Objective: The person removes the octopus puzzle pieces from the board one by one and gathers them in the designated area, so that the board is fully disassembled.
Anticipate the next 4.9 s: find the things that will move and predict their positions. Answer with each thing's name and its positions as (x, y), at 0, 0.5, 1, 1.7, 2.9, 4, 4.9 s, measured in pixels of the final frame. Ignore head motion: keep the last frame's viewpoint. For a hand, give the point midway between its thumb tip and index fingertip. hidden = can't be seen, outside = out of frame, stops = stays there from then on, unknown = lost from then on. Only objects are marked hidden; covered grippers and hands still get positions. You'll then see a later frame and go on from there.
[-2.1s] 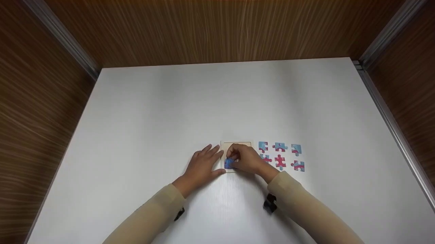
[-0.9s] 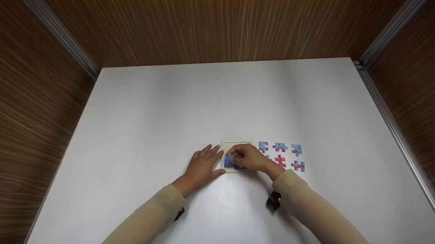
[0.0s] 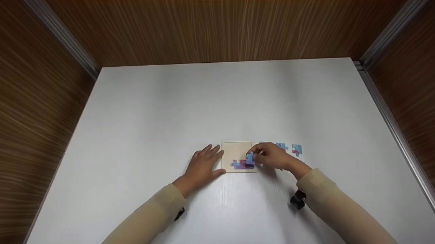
blue corner puzzle piece: (250, 159) (259, 169) (264, 175) (266, 177) (266, 180) hidden hidden
right hand: (254, 155) (264, 164) (270, 169) (270, 170) (242, 161) stops

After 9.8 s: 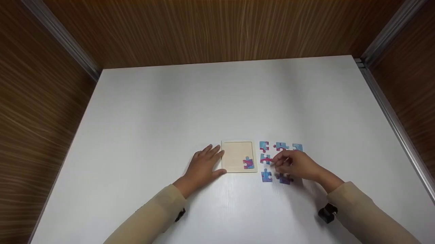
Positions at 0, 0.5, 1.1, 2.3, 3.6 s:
pink and blue corner puzzle piece: (249, 163) (249, 163) (249, 164) (249, 163) (276, 163)

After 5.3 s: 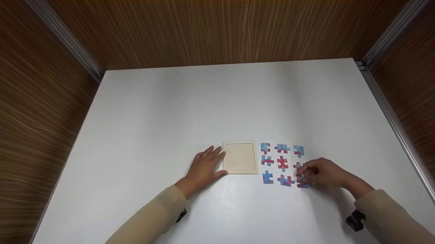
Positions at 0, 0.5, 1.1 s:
right hand: (303, 177) (304, 175) (298, 168)

